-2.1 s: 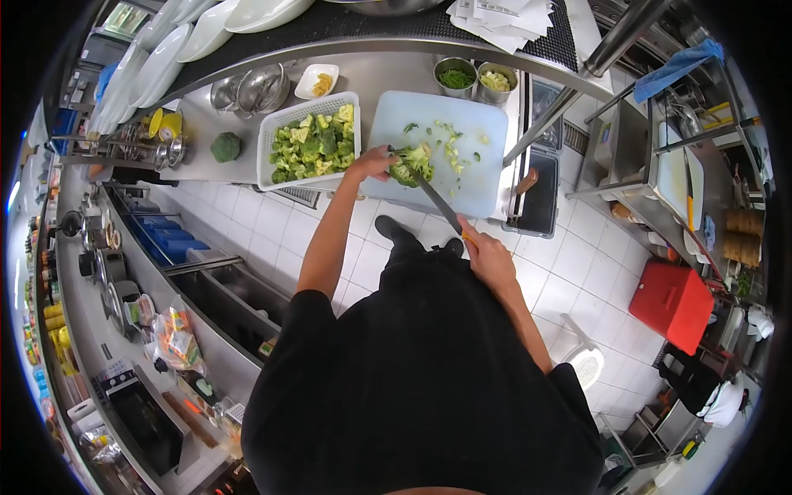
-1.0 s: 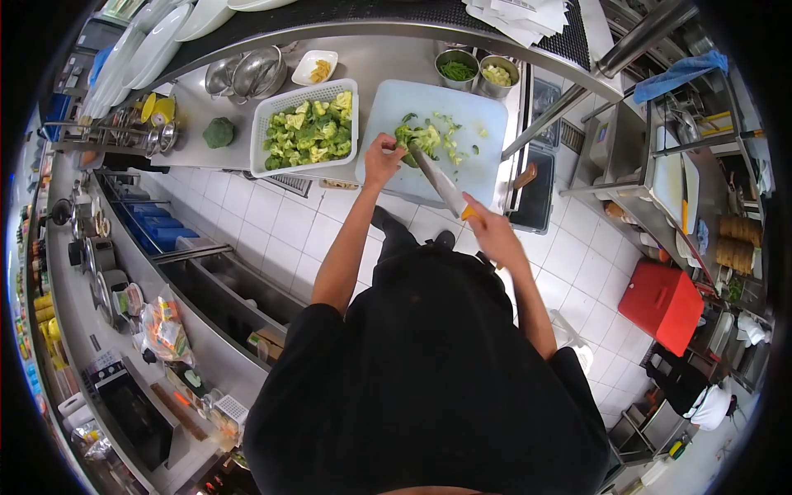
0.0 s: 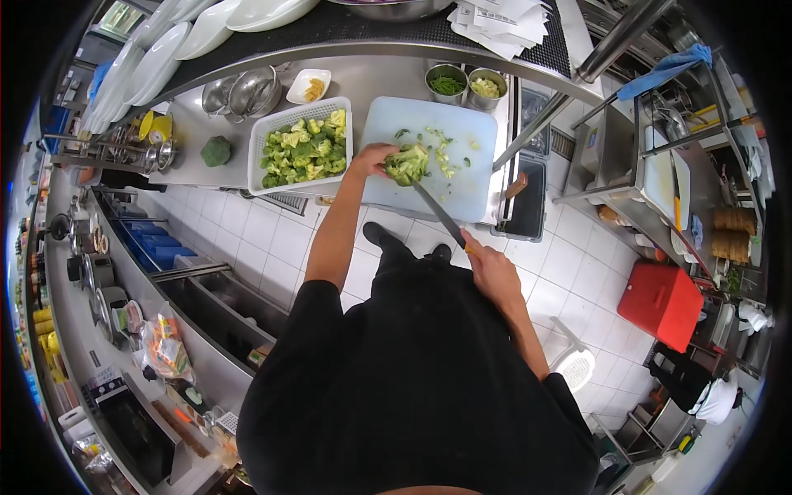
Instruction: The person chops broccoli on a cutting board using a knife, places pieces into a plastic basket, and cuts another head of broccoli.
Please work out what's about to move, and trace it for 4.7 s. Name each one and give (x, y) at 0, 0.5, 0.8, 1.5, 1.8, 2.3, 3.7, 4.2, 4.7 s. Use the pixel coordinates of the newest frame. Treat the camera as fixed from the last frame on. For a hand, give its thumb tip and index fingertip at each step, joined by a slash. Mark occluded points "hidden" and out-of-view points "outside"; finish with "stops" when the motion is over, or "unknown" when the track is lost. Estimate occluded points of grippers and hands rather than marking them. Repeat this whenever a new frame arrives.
chef's knife with yellow handle: (443, 217) (438, 180) (442, 159) (447, 192) (449, 195) (453, 187) (456, 210) (457, 202) (461, 187)
partly cut broccoli head: (407, 165) (411, 149) (411, 149) (418, 155) (422, 164) (415, 169) (420, 170) (415, 177) (423, 163)
left hand: (399, 146)/(396, 147) (401, 149)/(390, 145) (402, 149)/(391, 147) (354, 140)/(345, 126) (419, 154)/(421, 141) (410, 169)/(405, 157) (506, 157)/(503, 149) (410, 161)/(407, 155) (423, 161)/(410, 138)
right hand: (473, 256)/(466, 230) (466, 229)/(460, 201) (468, 222)/(466, 190) (473, 240)/(468, 213) (480, 246)/(473, 220) (480, 240)/(477, 213) (476, 251)/(472, 227) (484, 250)/(479, 224) (483, 241)/(482, 214)

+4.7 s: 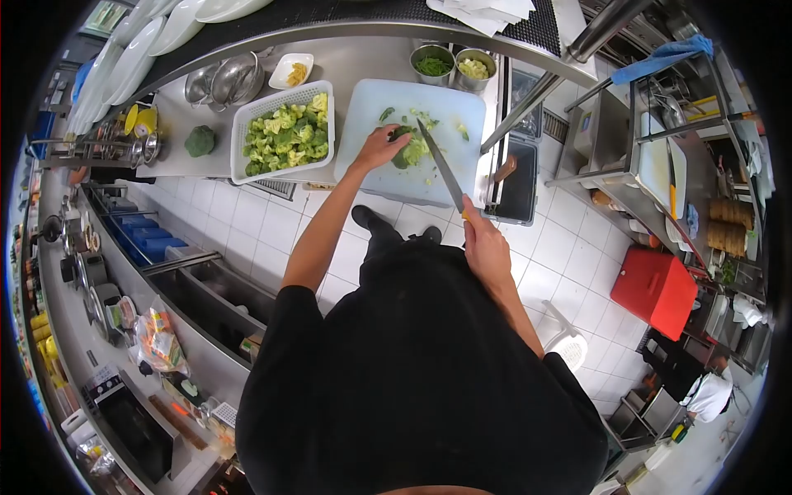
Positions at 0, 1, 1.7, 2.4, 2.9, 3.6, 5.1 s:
chef's knife with yellow handle: (444, 171) (434, 177) (436, 180) (430, 174) (438, 182) (410, 138) (426, 173)
partly cut broccoli head: (407, 146) (403, 147) (400, 143) (399, 142) (405, 142) (381, 139) (385, 136)
left hand: (408, 144)/(394, 121) (401, 155)/(397, 144) (398, 152)/(393, 141) (313, 136)/(301, 123) (410, 157)/(397, 121) (376, 152)/(367, 121) (388, 154)/(378, 127)
right hand: (468, 227)/(467, 199) (458, 228)/(457, 201) (460, 215)/(456, 193) (453, 227)/(450, 196) (454, 224)/(463, 207) (430, 172)/(438, 164) (453, 209)/(463, 202)

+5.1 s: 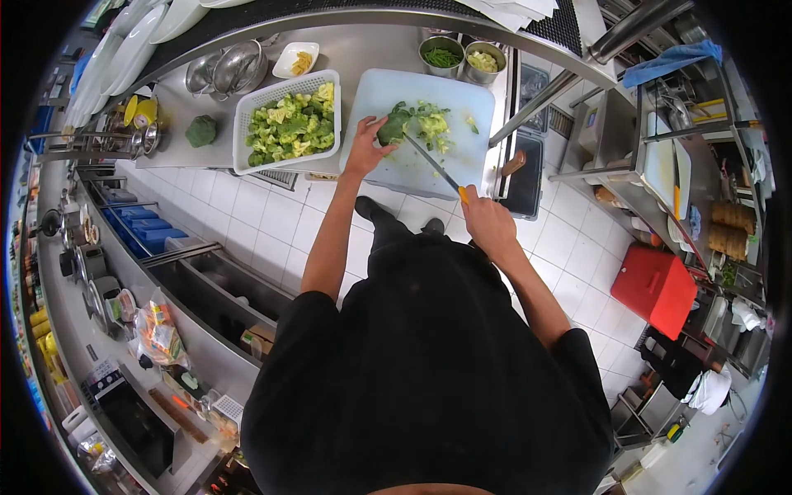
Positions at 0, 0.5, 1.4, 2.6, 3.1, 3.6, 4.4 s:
chef's knife with yellow handle: (436, 166) (429, 162) (419, 152) (436, 171) (422, 164) (413, 150) (439, 175)
partly cut broccoli head: (394, 127) (385, 126) (383, 122) (384, 105) (377, 129) (372, 124) (375, 155)
left hand: (396, 146)/(386, 118) (377, 140)/(378, 115) (372, 135)/(374, 113) (395, 122)/(378, 99) (377, 142)/(375, 119) (367, 141)/(369, 118) (376, 164)/(376, 142)
right hand: (463, 204)/(473, 196) (459, 201)/(470, 192) (456, 187)/(457, 180) (461, 211)/(473, 202) (454, 199)/(463, 186) (444, 181)/(452, 172) (466, 209)/(477, 201)

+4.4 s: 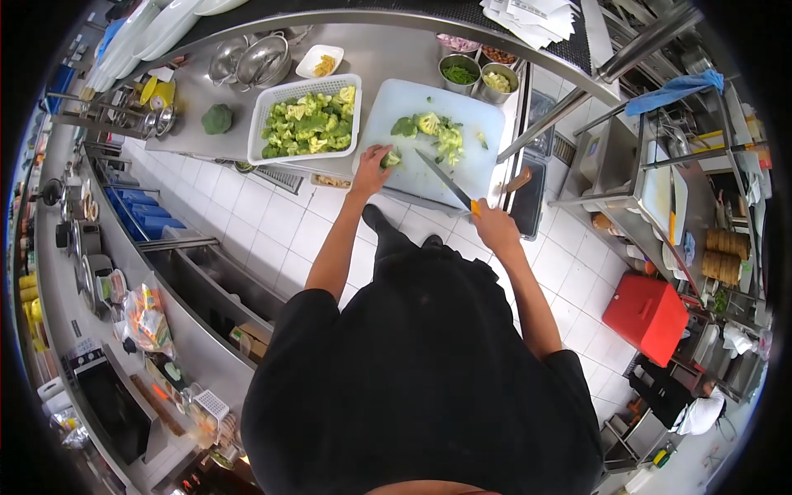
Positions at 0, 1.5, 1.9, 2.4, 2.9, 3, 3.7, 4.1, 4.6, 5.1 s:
chef's knife with yellow handle: (449, 183) (440, 162) (439, 160) (436, 160) (430, 159) (431, 159) (427, 171) (436, 184) (445, 186) (436, 180)
partly cut broccoli head: (390, 158) (401, 133) (397, 135) (397, 134) (394, 132) (393, 137) (398, 151) (329, 117) hidden hidden
small broccoli floret: (403, 126) (403, 126) (403, 126) (403, 126) (403, 126) (403, 126) (403, 126) (403, 126) (408, 124) (396, 150)
left hand: (388, 169)/(390, 147) (402, 142)/(402, 123) (396, 144)/(398, 125) (393, 145)/(397, 126) (393, 141)/(395, 125) (389, 142)/(387, 133) (399, 160)/(396, 138) (335, 123)/(316, 110) (401, 128)/(405, 111) (393, 154)/(390, 141)
right hand: (473, 217)/(483, 211) (463, 194)/(472, 187) (465, 193)/(472, 183) (463, 194)/(470, 186) (453, 189)/(459, 183) (456, 191)/(462, 185) (453, 213)/(460, 206) (458, 223)/(468, 218) stops

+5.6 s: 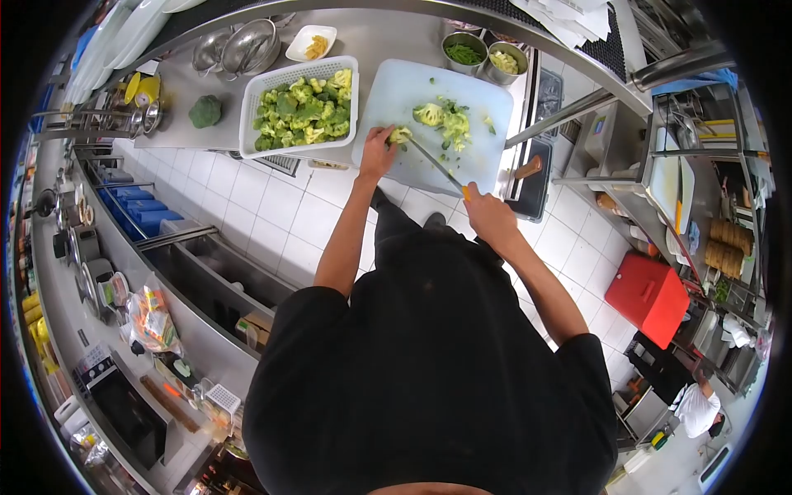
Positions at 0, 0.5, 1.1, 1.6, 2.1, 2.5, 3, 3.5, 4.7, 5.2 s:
chef's knife with yellow handle: (438, 166) (453, 179) (466, 192) (464, 190) (461, 184) (452, 177) (441, 178) (446, 153) (428, 178) (421, 176)
large broccoli floret: (428, 115) (428, 115) (423, 119) (423, 142) (426, 142) (394, 144) (388, 148) (371, 150) stops
small broccoli floret: (398, 136) (285, 104) hidden hidden hidden hidden hidden hidden hidden hidden
left hand: (392, 145)/(393, 125) (310, 121)/(295, 104) (419, 132)/(420, 113) (416, 153)/(412, 135) (413, 153)/(418, 133) (392, 146)/(388, 137) (382, 150)/(382, 141) (370, 150)/(372, 144) (379, 154)/(370, 142) (383, 152)/(372, 143)
right hand: (467, 201)/(475, 193) (478, 216)/(487, 210) (487, 232)/(498, 226) (488, 232)/(500, 226) (494, 221)/(496, 214) (482, 215)/(491, 208) (472, 213)/(481, 205) (472, 195)/(481, 186) (460, 214)/(470, 205) (448, 207)/(456, 198)

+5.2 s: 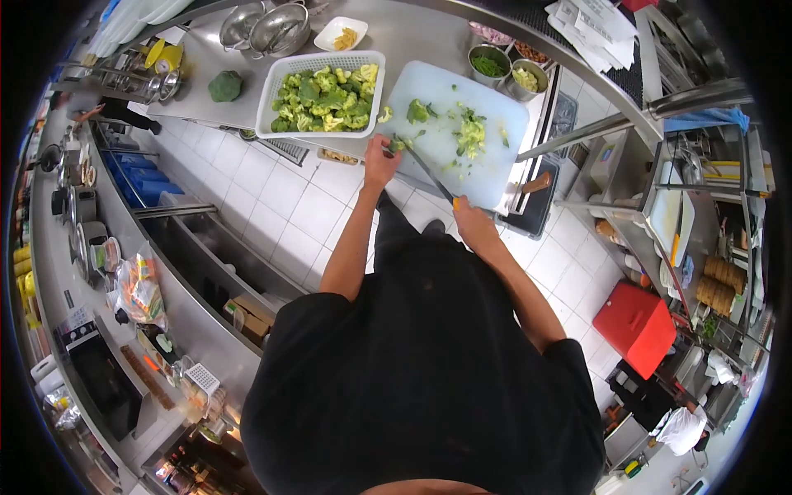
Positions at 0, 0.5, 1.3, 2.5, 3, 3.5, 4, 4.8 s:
chef's knife with yellow handle: (433, 177) (477, 186) (463, 176) (462, 172) (463, 174) (453, 169) (454, 170) (471, 190)
cut broccoli floret: (418, 111) (418, 111) (441, 124) (456, 122) (426, 137) (423, 135) (424, 128) hidden
left hand: (398, 149)/(389, 139) (385, 108)/(377, 91) (420, 138)/(422, 127) (429, 129)/(438, 113) (413, 149)/(411, 130) (410, 145)/(409, 127) (410, 139)/(409, 122) (436, 129)/(451, 120)
right hand: (456, 210)/(464, 203) (492, 229)/(504, 224) (482, 213)/(494, 207) (474, 213)/(485, 211) (478, 216)/(491, 214) (478, 209)/(483, 196) (471, 202)/(476, 194) (489, 236)/(498, 231)

